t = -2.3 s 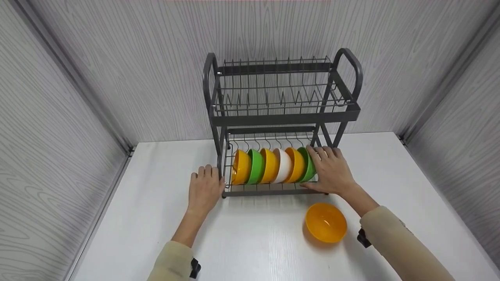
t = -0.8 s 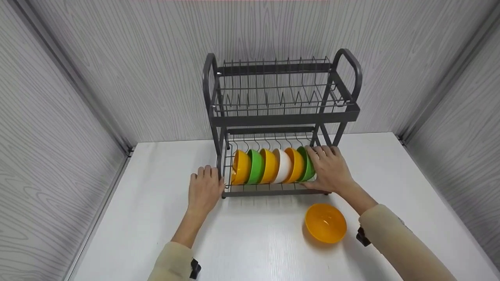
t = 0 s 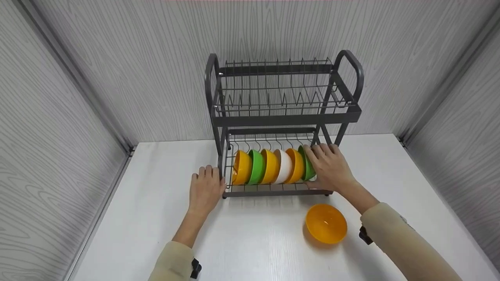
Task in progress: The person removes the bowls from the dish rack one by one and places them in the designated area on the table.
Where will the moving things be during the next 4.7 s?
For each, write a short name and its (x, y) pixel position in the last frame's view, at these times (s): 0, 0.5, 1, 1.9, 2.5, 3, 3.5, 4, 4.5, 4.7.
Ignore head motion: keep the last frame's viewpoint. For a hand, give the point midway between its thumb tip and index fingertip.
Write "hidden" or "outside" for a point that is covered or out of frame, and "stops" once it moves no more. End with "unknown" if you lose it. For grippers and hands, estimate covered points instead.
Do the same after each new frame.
green bowl: (308, 163) (309, 162) (310, 160) (315, 155) (319, 155) (322, 159) (322, 164) (323, 169) (321, 174) (317, 178)
right hand: (301, 160) (303, 161) (304, 159) (310, 152) (316, 153) (319, 157) (320, 163) (322, 168) (320, 174) (317, 178)

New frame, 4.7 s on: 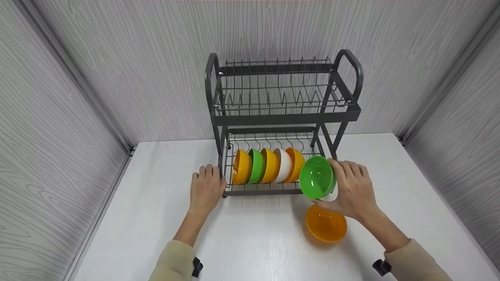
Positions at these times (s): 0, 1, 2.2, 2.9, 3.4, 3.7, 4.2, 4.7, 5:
green bowl: (317, 177) (308, 189) (299, 195) (291, 202) (288, 207) (285, 211) stops
left hand: (216, 171) (218, 172) (235, 185) (258, 204) (268, 209) (271, 210) stops
right hand: (317, 177) (309, 189) (301, 194) (294, 199) (290, 204) (288, 208) stops

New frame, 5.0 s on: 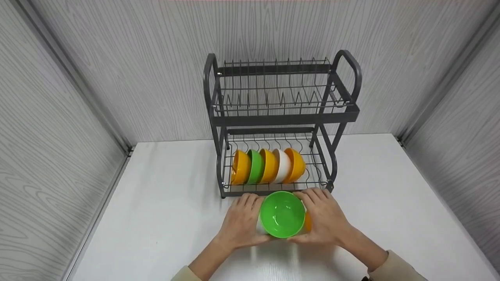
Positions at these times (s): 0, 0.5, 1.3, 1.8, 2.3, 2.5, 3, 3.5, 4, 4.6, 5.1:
green bowl: (283, 215) (281, 217) (277, 223) stops
left hand: (269, 214) (266, 217) (262, 221) (261, 222) (261, 221) (261, 221) (260, 221) (260, 220) (248, 212) (237, 199) (221, 181)
right hand: (287, 212) (284, 214) (282, 221) stops

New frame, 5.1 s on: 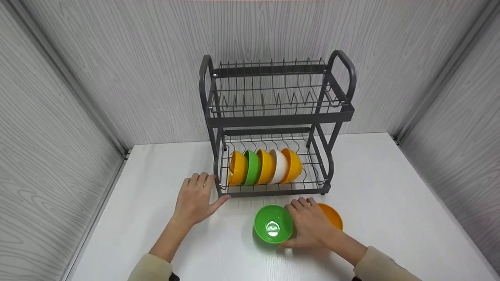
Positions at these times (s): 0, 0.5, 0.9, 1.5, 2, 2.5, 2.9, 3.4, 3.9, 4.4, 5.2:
left hand: (218, 182) (215, 176) (215, 173) stops
right hand: (280, 223) (279, 224) (279, 224) (279, 223) (279, 224) (280, 221) (284, 214) (288, 196) (290, 179) (292, 169) (288, 163)

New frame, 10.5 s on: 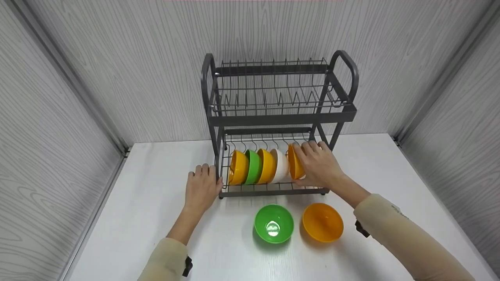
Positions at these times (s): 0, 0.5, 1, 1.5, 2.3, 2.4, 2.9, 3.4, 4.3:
orange bowl: (296, 162) (301, 161) (306, 163) (310, 167) (316, 173) (316, 174) (318, 179) (320, 183) (318, 194)
left hand: (213, 171) (213, 171) (213, 171) (213, 171) (213, 171) (213, 171) (213, 171) (213, 173) (246, 190)
right hand: (290, 159) (294, 158) (299, 160) (304, 164) (311, 172) (312, 173) (315, 177) (319, 182) (317, 192)

